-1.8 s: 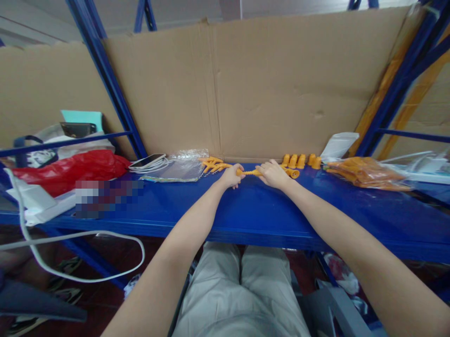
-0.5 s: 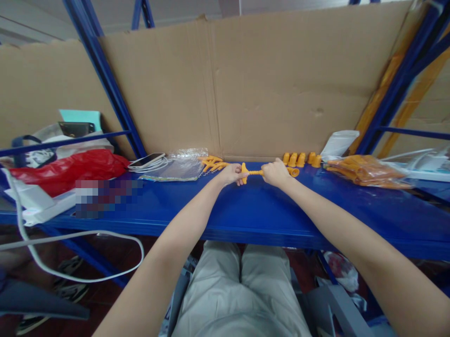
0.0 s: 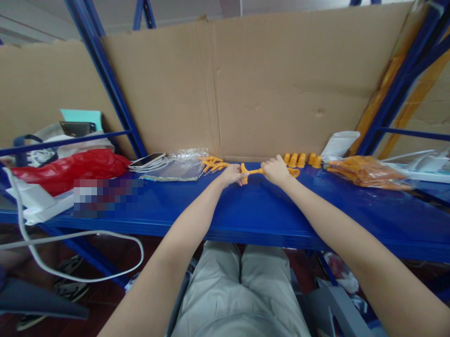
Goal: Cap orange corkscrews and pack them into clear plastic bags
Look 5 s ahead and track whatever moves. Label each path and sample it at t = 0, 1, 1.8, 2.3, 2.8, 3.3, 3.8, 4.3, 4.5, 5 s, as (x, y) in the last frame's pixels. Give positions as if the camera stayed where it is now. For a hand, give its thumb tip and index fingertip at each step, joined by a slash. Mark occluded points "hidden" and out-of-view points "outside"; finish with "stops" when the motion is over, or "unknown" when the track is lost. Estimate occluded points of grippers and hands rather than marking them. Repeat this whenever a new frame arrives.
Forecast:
orange corkscrew with cap: (254, 171) (255, 172) (255, 172) (257, 175) (258, 174) (258, 172) (255, 166) (277, 167) (277, 166) (268, 165)
left hand: (251, 175)/(247, 174) (250, 174)/(246, 174) (252, 174)/(247, 173) (252, 176)/(248, 173) (251, 175)/(250, 169) (251, 173)/(249, 168) (237, 168)/(235, 160) (239, 171)/(239, 162) stops
right hand: (264, 169)/(264, 169) (266, 169)/(265, 169) (265, 172)/(266, 170) (266, 177)/(266, 176) (268, 180)/(266, 180) (266, 180)/(265, 178) (263, 172)/(265, 168) (275, 165)/(280, 168) (277, 164)/(276, 163) (265, 175)/(265, 166)

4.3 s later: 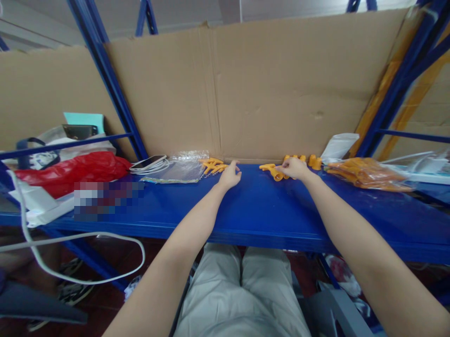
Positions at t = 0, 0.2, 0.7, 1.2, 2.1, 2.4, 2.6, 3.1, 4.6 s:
orange corkscrew with cap: (278, 168) (277, 168) (268, 167) stops
orange T-handle corkscrew: hidden hidden hidden hidden (226, 166) (227, 168) (233, 172) (234, 171) (247, 177)
left hand: (239, 173)/(240, 164) (240, 173)/(240, 164) (241, 174)/(242, 165) (232, 171)/(233, 165) (226, 171)/(228, 169) (231, 166)/(232, 169) (236, 170)/(237, 174) (232, 177)/(233, 168) (227, 175)/(231, 170)
right hand: (275, 167)/(280, 170) (277, 166)/(276, 165) (266, 177)/(266, 168) (270, 170)/(271, 162) (285, 168)/(282, 172) (285, 168)/(282, 172) (285, 168)/(281, 171) (284, 169)/(281, 171) (262, 182)/(256, 183)

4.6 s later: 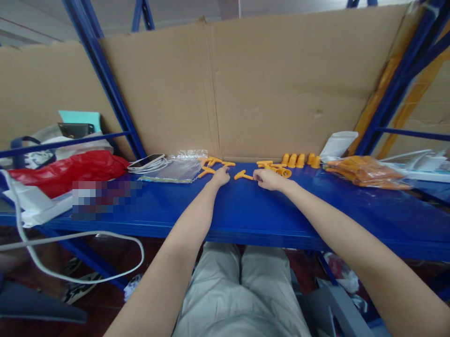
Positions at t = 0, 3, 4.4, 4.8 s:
orange corkscrew cap: hidden (307, 165) (271, 167) (263, 170)
left hand: (226, 174)/(230, 169) (242, 181)/(240, 180) (242, 179)/(242, 175) (243, 177)/(243, 173)
right hand: (261, 180)/(255, 182) (296, 172)/(297, 170) (272, 170)/(264, 166) (264, 172)/(255, 167)

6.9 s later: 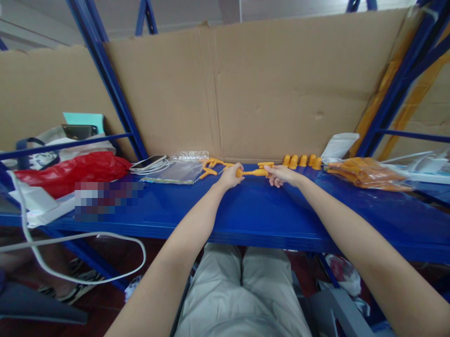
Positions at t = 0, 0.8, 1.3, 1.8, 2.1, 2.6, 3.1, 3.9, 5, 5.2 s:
left hand: (242, 179)/(243, 172) (242, 179)/(243, 172) (244, 180)/(245, 174) (250, 179)/(250, 174) (250, 179)/(250, 174) (252, 179)/(252, 174) (252, 179)/(251, 174) (253, 173)/(250, 172) stops
right hand: (263, 166)/(264, 177) (260, 172)/(265, 178) (262, 172)/(260, 170) (264, 176)/(262, 173) (265, 169)/(264, 170) (266, 175)/(267, 174) (265, 168)/(265, 169) (266, 174)/(267, 173) stops

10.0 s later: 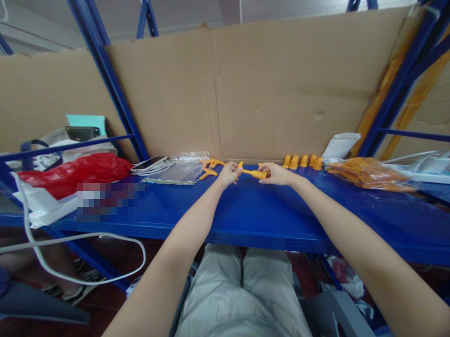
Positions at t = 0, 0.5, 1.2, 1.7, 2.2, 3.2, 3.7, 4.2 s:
orange T-handle corkscrew: (246, 171) (259, 165) (257, 169) stops
orange corkscrew cap: (259, 174) (269, 167) (263, 174) stops
orange T-handle corkscrew: hidden hidden (227, 166) (226, 167) (233, 173) (247, 180) stops
left hand: (242, 168)/(239, 167) (238, 171)/(236, 166) (224, 172)/(223, 165) (229, 178)/(230, 174) (243, 179)/(249, 176) (242, 182)/(245, 182) stops
right hand: (260, 181)/(257, 171) (261, 170)/(265, 167) (291, 157)/(289, 158) (300, 167)/(297, 167) (297, 168)/(293, 168) (304, 173)/(305, 169) unknown

